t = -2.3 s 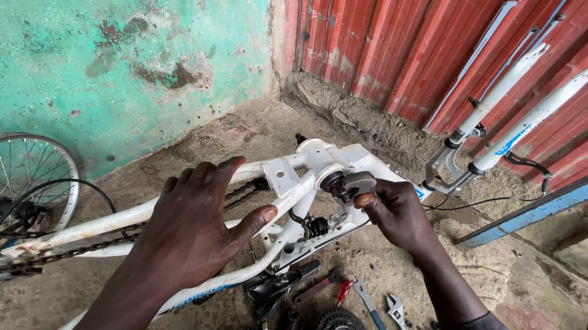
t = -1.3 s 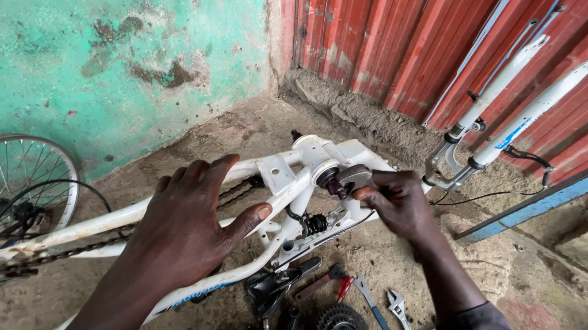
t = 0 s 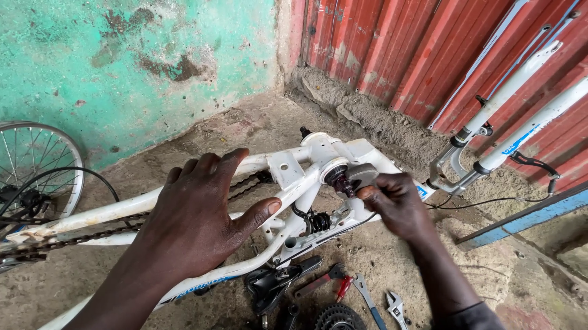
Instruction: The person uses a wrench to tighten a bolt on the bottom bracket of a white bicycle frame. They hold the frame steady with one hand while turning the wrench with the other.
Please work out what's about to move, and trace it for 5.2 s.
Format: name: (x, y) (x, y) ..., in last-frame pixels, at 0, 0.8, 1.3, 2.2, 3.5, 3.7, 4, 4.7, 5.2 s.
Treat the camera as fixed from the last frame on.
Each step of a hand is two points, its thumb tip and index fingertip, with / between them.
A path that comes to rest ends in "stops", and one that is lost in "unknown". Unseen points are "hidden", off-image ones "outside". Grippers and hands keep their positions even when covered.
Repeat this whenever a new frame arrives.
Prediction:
large steel wrench: (364, 174) (306, 209) (356, 200) (347, 193) (342, 200) (344, 199) (344, 200) (340, 200) (326, 209)
right hand: (363, 192)/(365, 207) (334, 211)/(288, 225) (352, 210)/(336, 230) (350, 201)/(336, 224) (347, 205)/(324, 229) (349, 204)/(325, 230) (349, 205)/(325, 230) (346, 205)/(322, 230) (339, 218)/(301, 239)

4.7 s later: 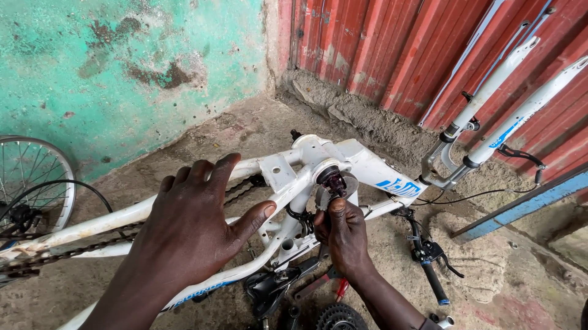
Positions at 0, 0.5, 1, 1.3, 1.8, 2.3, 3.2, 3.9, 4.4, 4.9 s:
large steel wrench: (334, 198) (321, 207) (333, 198) (320, 202) (314, 210) (328, 198) (285, 223) (338, 181) (339, 175) (334, 190)
left hand: (269, 207)/(230, 158) (266, 208)/(229, 158) (266, 209)/(230, 158) (268, 207)/(228, 159) (264, 209)/(226, 156) (268, 210)/(229, 159) (243, 220)/(211, 186) (237, 249)/(195, 229) (236, 258)/(199, 234) (237, 248)/(200, 248)
right hand: (340, 202)/(318, 229) (334, 216)/(297, 239) (343, 200)/(318, 228) (337, 204)/(310, 235) (335, 216)/(303, 244) (343, 204)/(315, 231) (318, 214)/(277, 236) (334, 191)/(328, 214) (343, 188)/(334, 204) (336, 195)/(330, 210)

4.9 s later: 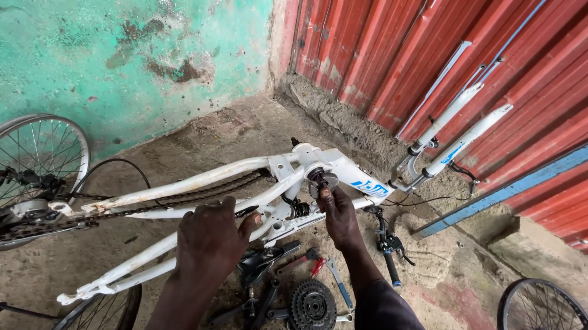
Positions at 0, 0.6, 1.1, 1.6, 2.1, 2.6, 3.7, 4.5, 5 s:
large steel wrench: (323, 186) (326, 185) (328, 186) (322, 187) (329, 187) (323, 190) (324, 188) (321, 188) (297, 192)
left hand: (253, 219)/(224, 218) (260, 211)/(226, 218) (261, 212)/(234, 211) (260, 203)/(234, 204) (265, 209)/(230, 218) (259, 201)/(231, 215) (262, 206)/(227, 219) (263, 205)/(229, 221) (260, 204)/(230, 210)
right hand: (325, 190)/(318, 201) (326, 190)/(317, 198) (330, 185)/(318, 200) (328, 187)/(319, 204) (327, 190)/(318, 203) (325, 187)/(318, 196) (324, 191)/(314, 200) (322, 190)/(310, 199) (316, 191)/(292, 197)

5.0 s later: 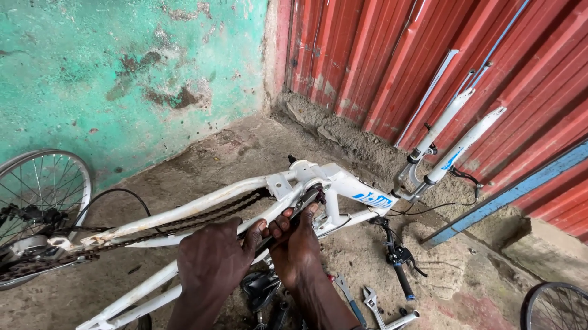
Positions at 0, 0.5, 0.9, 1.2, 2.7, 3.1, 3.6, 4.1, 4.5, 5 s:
large steel wrench: (296, 209) (318, 204) (300, 206) (301, 208) (307, 208) (301, 215) (322, 200) (318, 201) (321, 201) (323, 200)
left hand: (258, 225)/(230, 233) (261, 223)/(228, 244) (262, 225)/(228, 244) (261, 226)/(230, 238) (261, 225)/(226, 243) (260, 227)/(232, 241) (256, 225)/(232, 230) (262, 223)/(224, 250) stops
right hand: (315, 207)/(290, 214) (322, 204)/(311, 222) (318, 207)/(293, 218) (317, 207)/(295, 219) (323, 207)/(299, 225) (325, 209)/(295, 222) (327, 201)/(312, 223) (319, 204)/(306, 211) (321, 202)/(308, 211) (323, 202)/(312, 212)

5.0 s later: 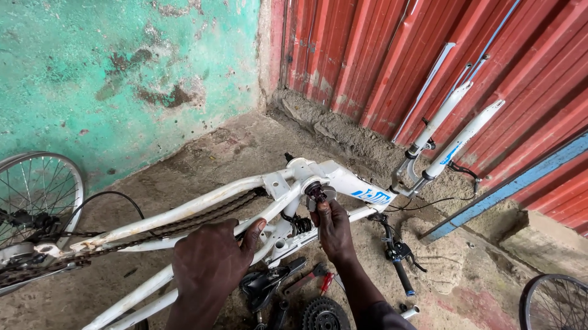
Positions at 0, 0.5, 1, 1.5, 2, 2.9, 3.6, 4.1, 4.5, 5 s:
large steel wrench: (322, 199) (321, 201) (319, 201) (301, 208) (321, 198) (322, 197) (320, 199) (299, 206) (299, 209) (313, 203)
right hand: (322, 201)/(310, 211) (322, 201)/(307, 210) (320, 202)/(307, 210) (321, 208)/(294, 223) (321, 201)/(311, 214) (322, 200)/(309, 209) (320, 201)/(308, 210) (320, 204)/(292, 217) (319, 207)/(291, 217) (320, 203)/(303, 215)

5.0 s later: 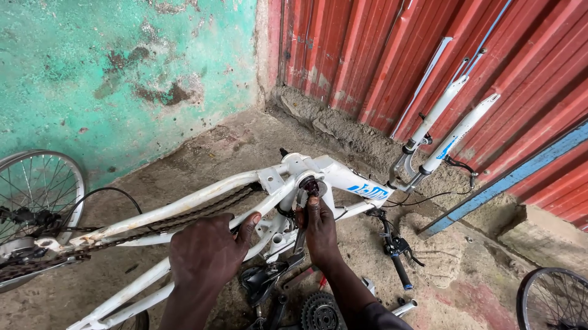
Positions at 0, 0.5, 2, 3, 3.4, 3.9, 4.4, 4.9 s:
large steel wrench: (308, 197) (295, 202) (294, 202) (310, 194) (291, 200) (298, 206) (314, 194) (317, 191)
right hand: (314, 197)/(298, 210) (311, 202)/(288, 213) (314, 199)/(290, 210) (312, 195)/(299, 203) (314, 198)/(286, 208) (315, 201)/(289, 218) (314, 197)/(305, 209) (317, 195)/(307, 204)

